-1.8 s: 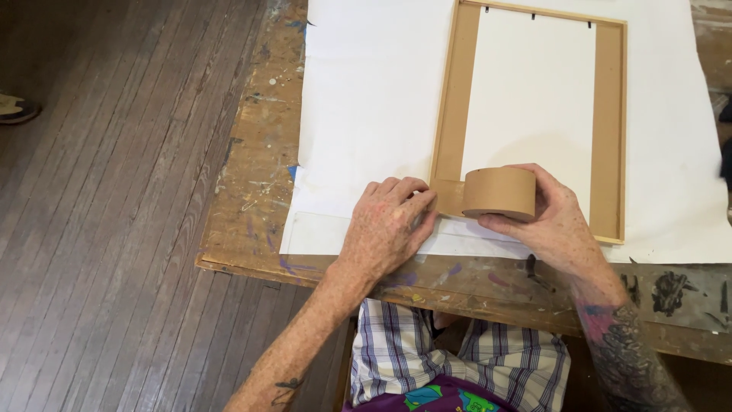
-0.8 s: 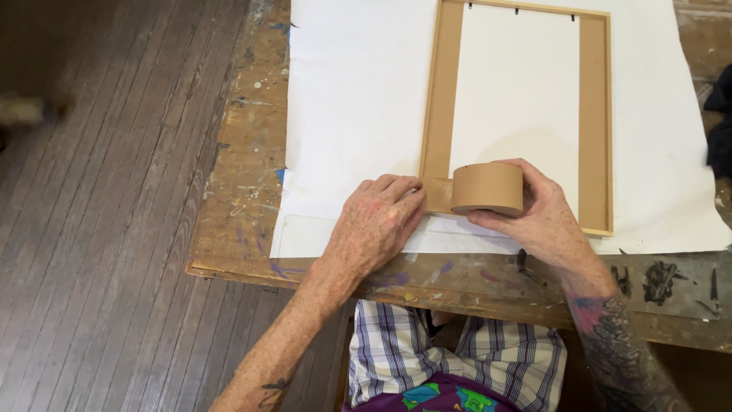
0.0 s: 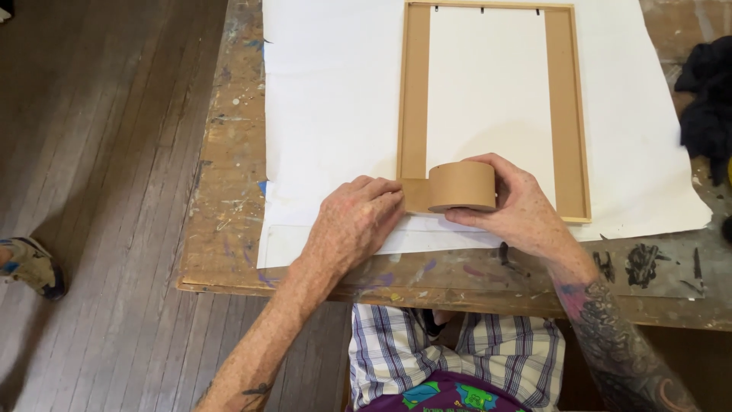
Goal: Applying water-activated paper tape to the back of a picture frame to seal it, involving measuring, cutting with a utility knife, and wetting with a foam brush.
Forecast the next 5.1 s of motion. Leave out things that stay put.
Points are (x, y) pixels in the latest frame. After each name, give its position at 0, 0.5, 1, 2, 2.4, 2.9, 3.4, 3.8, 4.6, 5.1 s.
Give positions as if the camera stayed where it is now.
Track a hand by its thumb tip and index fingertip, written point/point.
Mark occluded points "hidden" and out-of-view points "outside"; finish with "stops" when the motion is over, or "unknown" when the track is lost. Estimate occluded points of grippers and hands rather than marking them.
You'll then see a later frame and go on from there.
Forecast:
brown paper tape roll: (462, 187) (612, 184) outside (709, 191) (687, 194) (651, 200) outside outside outside outside
brown paper tape strip: (415, 196) (468, 198) (504, 203) (499, 202) (497, 204) (494, 208) (534, 263) (609, 226) (642, 256) (649, 326)
left hand: (399, 208)/(405, 197) (406, 208)/(404, 198) (406, 214)/(403, 200) (405, 211)/(407, 200) (405, 211)/(406, 200) (403, 215)/(405, 203) (472, 337)/(447, 328) (610, 251)/(597, 222) (646, 255)/(641, 203) (681, 268)/(667, 219)
right hand: (449, 223)/(460, 169) (567, 229)/(570, 179) (645, 236)/(646, 185) (632, 235)/(630, 187) (626, 239)/(625, 192) (623, 241)/(617, 192) (660, 218)/(663, 162) (664, 205)/(672, 148) (676, 200)/(661, 151) (702, 204)/(695, 156)

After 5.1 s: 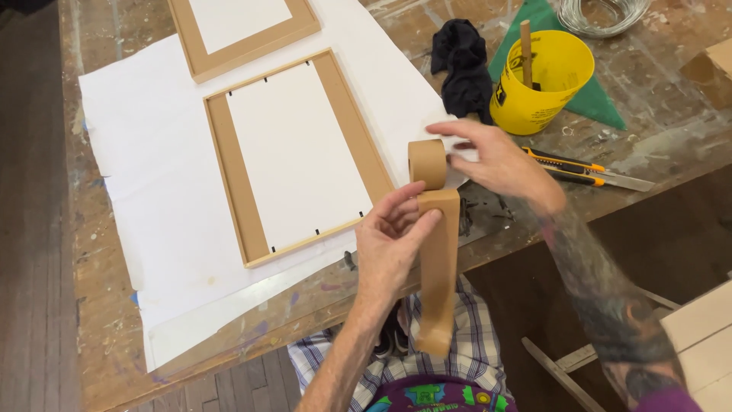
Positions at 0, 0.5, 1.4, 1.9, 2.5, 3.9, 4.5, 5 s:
brown paper tape strip: (439, 272) (437, 235) (439, 233) (433, 234) (443, 241) (443, 240) (454, 251) (439, 254)
orange and black utility knife: (579, 171) (579, 171) (579, 171) (579, 171) (579, 171) (579, 171) (579, 171) (559, 169)
left hand: (435, 218)/(417, 184) (446, 169)/(429, 155) (438, 168)/(425, 149) (427, 156)/(424, 153) (442, 167)/(434, 160) (419, 174)/(420, 171) (455, 199)/(459, 194) (428, 193)/(433, 193)
right hand: (447, 158)/(425, 127) (444, 161)/(439, 148) (440, 166)/(440, 140) (449, 160)/(443, 152) (442, 159)/(437, 147) (455, 182)/(453, 175) (454, 190)/(455, 186) (550, 172)/(548, 166)

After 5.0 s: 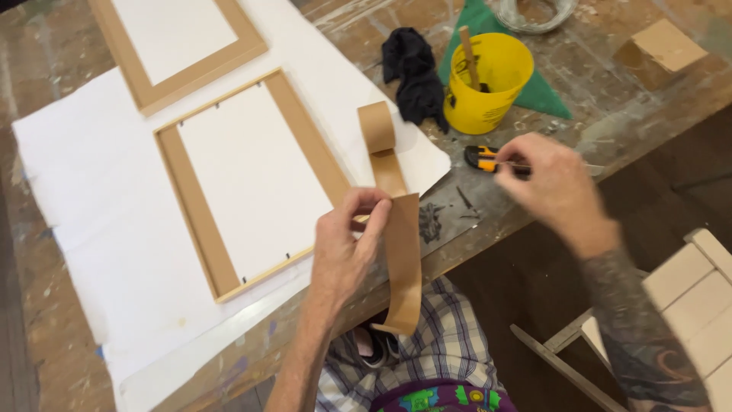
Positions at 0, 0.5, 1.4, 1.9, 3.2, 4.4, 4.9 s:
brown paper tape roll: (376, 126) (376, 126) (376, 126) (376, 126) hidden (358, 130) (361, 107)
brown paper tape strip: (404, 265) (391, 249) (401, 251) (407, 251) (385, 178) (347, 305) (350, 308)
orange and black utility knife: (515, 162) (604, 143) (500, 144) (496, 134) (528, 111) (521, 187) (521, 187)
left hand: (385, 207)/(391, 204) (384, 202)/(369, 168) (399, 211)/(384, 181) (409, 207)/(396, 184) (366, 110)/(371, 104) (352, 315)/(364, 291) (363, 305)/(362, 284)
right hand: (503, 169)/(501, 163) (572, 134)/(578, 124) (476, 145)/(470, 142) (471, 134)/(468, 126) (520, 136)/(528, 111) (380, 138)/(351, 95) (361, 96)/(375, 87)

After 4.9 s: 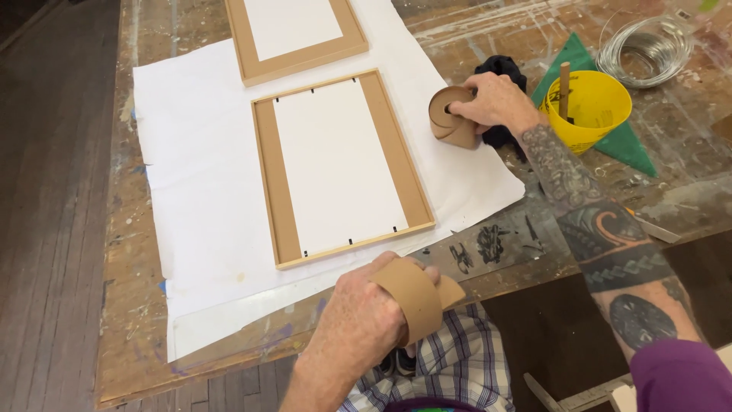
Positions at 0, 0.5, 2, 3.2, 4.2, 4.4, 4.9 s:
brown paper tape strip: (415, 295) (409, 300) (435, 316) (437, 330) (372, 271) (366, 275) (343, 275)
left hand: (427, 297)/(434, 276) (425, 291)/(430, 265) (375, 251)/(392, 238) (417, 268)/(427, 261) (272, 300)/(282, 276) (282, 303)/(288, 280) (510, 210)/(476, 147)
right hand: (451, 106)/(463, 101) (446, 107)/(463, 90) (416, 289)/(423, 268) (408, 297)/(414, 277) (446, 263)/(437, 244) (436, 265)/(427, 241) (572, 114)/(569, 110)

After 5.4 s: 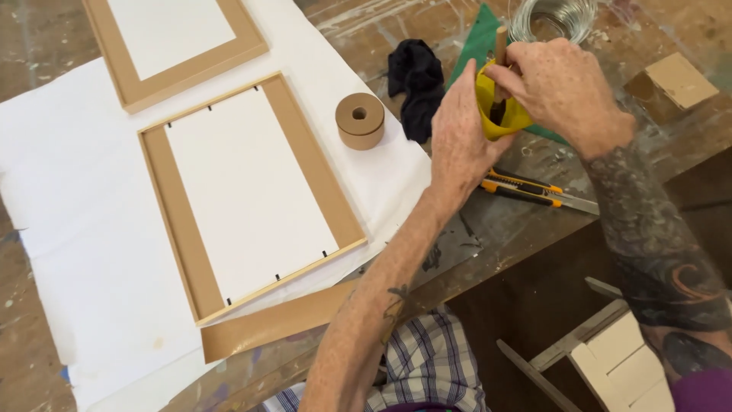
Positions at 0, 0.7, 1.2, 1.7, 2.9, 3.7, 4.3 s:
brown paper tape strip: (286, 318) (286, 318) (286, 318) (288, 329) (334, 308) (323, 316) (310, 325)
foam brush with wooden handle: (500, 78) (555, 58) (442, 182) (330, 306) (288, 336) (389, 285) (340, 320)
yellow plastic cup: (501, 103) (512, 101) (440, 162) stops
left hand: (517, 130)/(467, 63) (532, 132)/(466, 74) (366, 288)/(362, 276) (236, 362)/(231, 351) (250, 373)/(249, 360) stops
right hand: (487, 71)/(520, 87) (604, 21)/(593, 31) (529, 205)/(514, 183) (352, 285)/(330, 293) (286, 339)/(284, 335) (396, 283)/(392, 283) (346, 323)/(332, 326)

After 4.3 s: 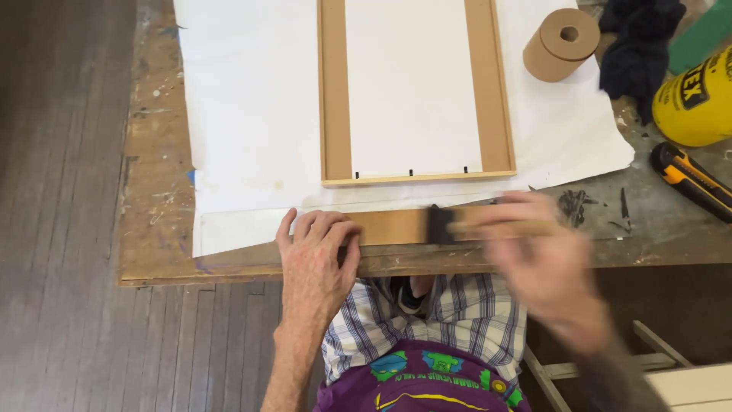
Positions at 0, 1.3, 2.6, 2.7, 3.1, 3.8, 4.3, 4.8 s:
brown paper tape strip: (412, 227) (435, 222) (431, 230) (428, 229) (436, 228) (418, 224) (416, 224) (425, 217)
foam brush with wooden handle: (480, 227) (550, 195) (355, 232) (318, 230) (351, 227) outside outside outside
left hand: (358, 236)/(358, 231) (508, 284)/(475, 233) (512, 275)/(474, 237) (513, 274)/(470, 263) (510, 271)/(472, 238) (487, 261)/(465, 227) (463, 242)/(453, 203) (458, 235)/(447, 196)
right hand: (487, 231)/(470, 229) (541, 192)/(532, 180) (368, 233)/(372, 218) (330, 235)/(332, 219) (368, 228)/(372, 210) outside outside (530, 234)/(540, 216)

